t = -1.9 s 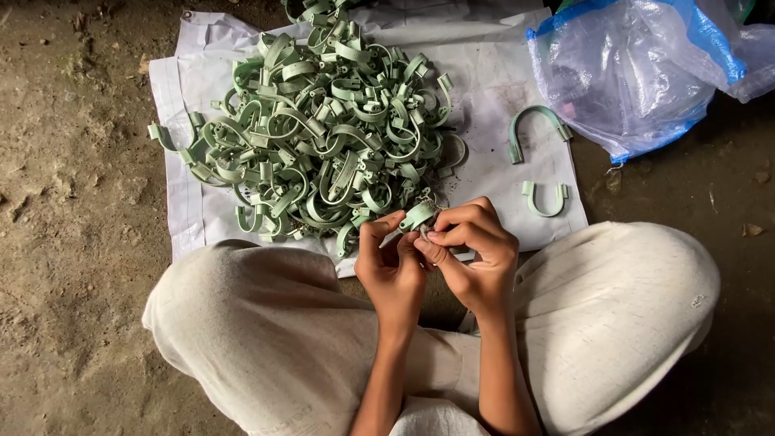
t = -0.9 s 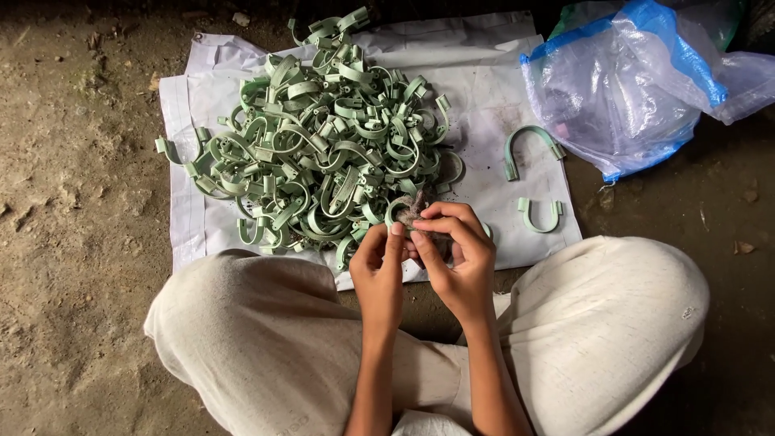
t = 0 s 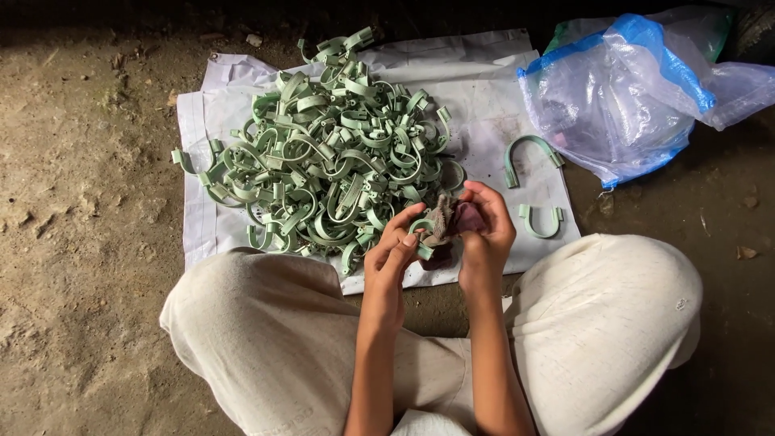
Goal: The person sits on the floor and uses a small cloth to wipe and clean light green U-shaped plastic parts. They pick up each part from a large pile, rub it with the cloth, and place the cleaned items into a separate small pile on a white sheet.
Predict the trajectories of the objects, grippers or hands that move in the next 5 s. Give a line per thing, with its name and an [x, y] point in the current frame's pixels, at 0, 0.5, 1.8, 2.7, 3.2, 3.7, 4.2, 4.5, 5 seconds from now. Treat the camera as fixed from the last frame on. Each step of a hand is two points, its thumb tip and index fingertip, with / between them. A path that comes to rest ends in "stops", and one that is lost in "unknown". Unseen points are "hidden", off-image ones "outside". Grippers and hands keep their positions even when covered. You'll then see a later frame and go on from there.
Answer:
small light green U-shaped clip: [421, 235] [405, 213] [408, 223] [404, 217] [404, 208] [405, 208] [407, 210] stops
small gray and maroon cloth: [452, 222] [483, 215] [460, 211] [432, 226] [427, 228] [430, 230] [434, 230] [444, 229] [445, 224]
left hand: [413, 237]/[424, 259] [390, 219]/[409, 208] [412, 228]/[403, 215] [414, 228]/[410, 211] [410, 226]/[411, 209] [410, 230]/[414, 216] [415, 227]/[419, 220] [421, 234]/[422, 225] [426, 225]/[421, 229]
right hand: [456, 210]/[466, 187] [505, 205]/[495, 201] [481, 210]/[496, 191] [435, 212]/[435, 198] [432, 216]/[425, 208] [430, 222]/[427, 210] [434, 217]/[435, 201] [436, 214]/[438, 196] [440, 220]/[435, 200]

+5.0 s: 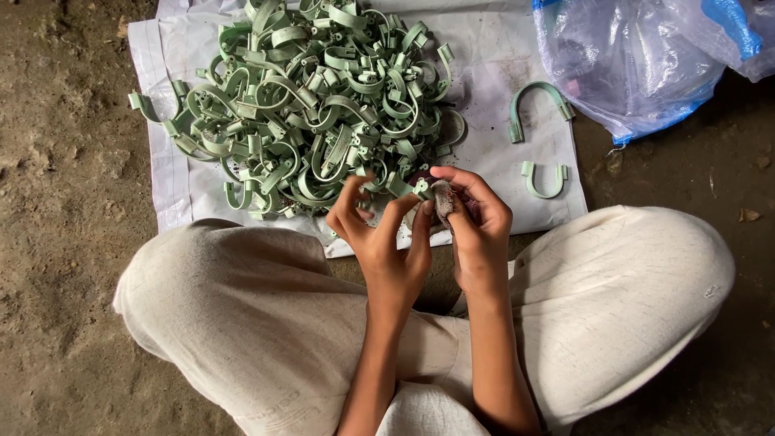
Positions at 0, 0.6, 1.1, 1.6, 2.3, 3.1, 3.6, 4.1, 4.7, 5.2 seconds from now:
small light green U-shaped clip: [409, 188] [425, 181] [439, 194] [424, 184] [429, 190] [427, 186] [430, 195] [448, 210] [437, 201] [427, 196]
small gray and maroon cloth: [448, 200] [443, 189] [454, 194] [439, 206] [443, 195] [452, 194] [447, 188] [469, 198] [453, 195] [470, 186]
left hand: [425, 202]/[419, 208] [420, 198]/[426, 191] [438, 209]/[453, 201] [408, 201]/[420, 182] [423, 206]/[431, 191] [423, 201]/[417, 172] [427, 207]/[430, 207] [440, 211]/[442, 219] [435, 209]/[439, 208] [425, 206]/[433, 208]
right hand: [442, 195]/[437, 170] [458, 186]/[471, 165] [446, 184]/[446, 172] [431, 195]/[426, 187] [440, 184]/[445, 184] [460, 176]/[459, 162] [472, 187]/[468, 167] [469, 191]/[465, 179] [455, 188]/[466, 182] [498, 183]/[500, 170]

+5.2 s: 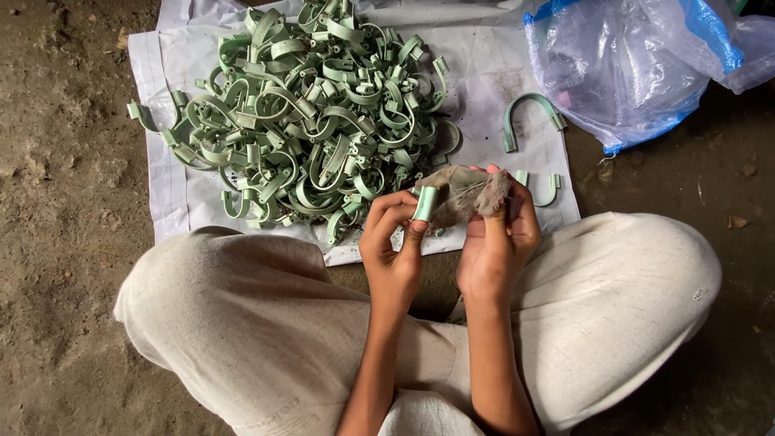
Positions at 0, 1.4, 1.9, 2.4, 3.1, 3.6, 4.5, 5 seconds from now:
small light green U-shaped clip: [425, 203] [404, 208] [397, 204] [414, 206] [415, 208] [402, 205] [408, 210] [411, 215]
small gray and maroon cloth: [466, 194] [431, 221] [439, 217] [450, 218] [455, 221] [437, 230] stops
left hand: [423, 214]/[430, 215] [390, 212]/[413, 223] [378, 214]/[402, 222] [383, 213]/[408, 221] [382, 215]/[406, 222] [382, 213]/[406, 221] [396, 218]/[415, 232] [398, 218]/[420, 234]
right hand: [493, 191]/[494, 178] [465, 193]/[456, 186] [447, 198]/[449, 190] [433, 207]/[433, 199] [439, 205]/[444, 201] [421, 209]/[414, 198] [431, 210]/[419, 211] [446, 211]/[427, 213]

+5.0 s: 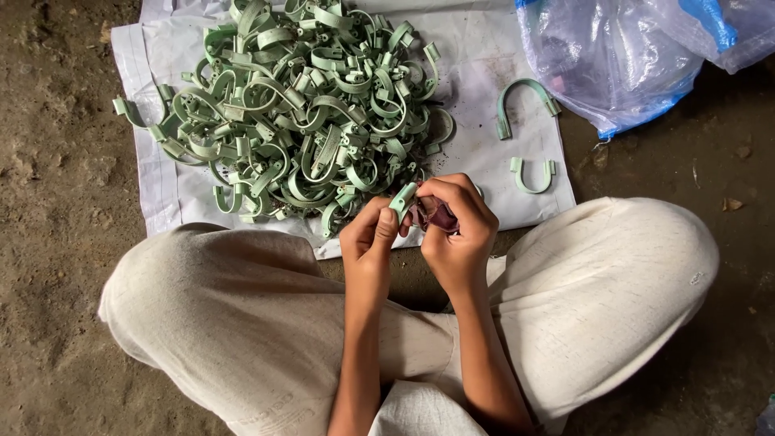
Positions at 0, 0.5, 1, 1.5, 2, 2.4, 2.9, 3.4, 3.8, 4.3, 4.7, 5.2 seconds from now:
small light green U-shaped clip: [403, 200] [405, 196] [410, 194] [432, 215] [420, 218] [423, 215] [434, 214] [431, 207] [414, 185] [400, 172] [422, 187] [421, 207]
small gray and maroon cloth: [434, 214] [434, 220] [444, 209] [465, 211] [461, 231] [453, 244] [467, 226] [463, 234] [461, 204] [436, 214] [461, 213] [470, 206]
left hand: [390, 203]/[414, 219] [393, 202]/[418, 214] [393, 202]/[418, 217] [416, 222]/[425, 240] [402, 222]/[412, 238] [396, 232]/[412, 236] [408, 228]/[425, 235] [414, 213]/[425, 230] [395, 194]/[431, 195] [367, 209]/[408, 180] [402, 212]/[433, 188] [381, 215]/[431, 217]
right hand: [439, 195]/[420, 197] [441, 192]/[416, 195] [445, 190]/[426, 183] [447, 186]/[441, 194] [438, 208]/[424, 207] [434, 223]/[417, 231] [456, 202]/[438, 211] [448, 210]/[430, 219] [455, 189]/[454, 177] [421, 193]/[416, 194] [442, 186]/[439, 185] [451, 184]/[449, 182]

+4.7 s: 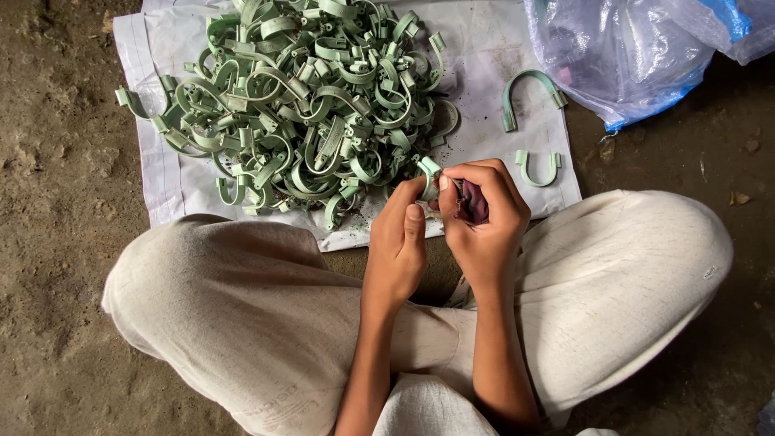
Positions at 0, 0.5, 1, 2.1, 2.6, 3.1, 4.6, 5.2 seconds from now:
small light green U-shaped clip: [429, 176] [427, 196] [426, 196] [426, 207] [421, 211] [393, 195] [471, 157] [493, 169]
small gray and maroon cloth: [467, 202] [477, 195] [472, 198] [487, 212] [477, 209] [478, 199] [476, 248] [506, 271]
left hand: [408, 201]/[439, 178] [387, 204]/[437, 208] [387, 202]/[437, 207] [408, 207]/[432, 225] [388, 204]/[431, 224] [347, 185]/[398, 208] [496, 158]/[485, 165] [486, 183]/[483, 162]
right hand: [448, 175]/[446, 174] [458, 172]/[455, 170] [449, 181]/[443, 177] [450, 196]/[438, 198] [445, 193]/[442, 202] [473, 177]/[465, 182] [483, 255]/[483, 265] [518, 268]/[511, 276]

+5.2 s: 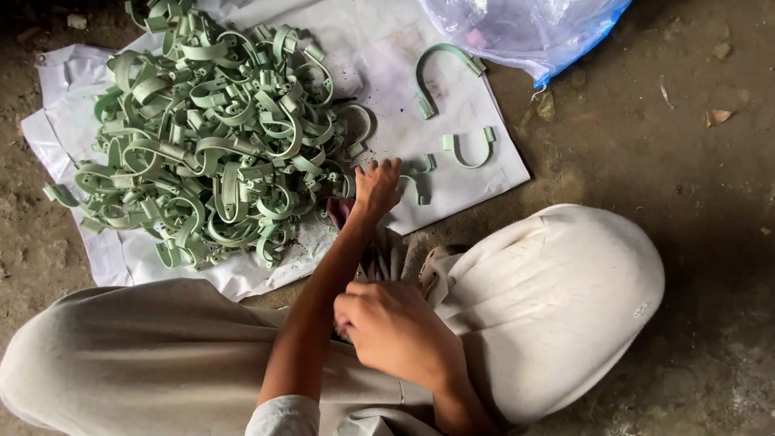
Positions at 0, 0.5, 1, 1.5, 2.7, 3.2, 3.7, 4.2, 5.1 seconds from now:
small gray and maroon cloth: [344, 327] [331, 372] [346, 354] [309, 375] [271, 300] [234, 326] [228, 339] [229, 286] [37, 344]
small light green U-shaped clip: [411, 185] [399, 164] [452, 187] [441, 184] [441, 184] [441, 184] [441, 184] hidden hidden
large light green U-shaped clip: [360, 125] [360, 125] [360, 125] [359, 125] [279, 132] [281, 229] [263, 260] [233, 202] [256, 244]
left hand: [404, 187]/[395, 165] [411, 179]/[411, 166] [437, 170]/[448, 172] [342, 153]/[357, 138] [208, 242]/[203, 222] [121, 344]/[149, 334] [84, 301]/[106, 258] [61, 294]/[83, 273] [33, 347]/[60, 336]
right hand: [358, 320]/[352, 331] [334, 361]/[338, 374] [345, 346]/[351, 355] [311, 367]/[311, 377] [270, 307]/[266, 299] [257, 284]/[224, 256] [190, 378]/[204, 317] [225, 273]/[248, 218] [12, 322]/outside

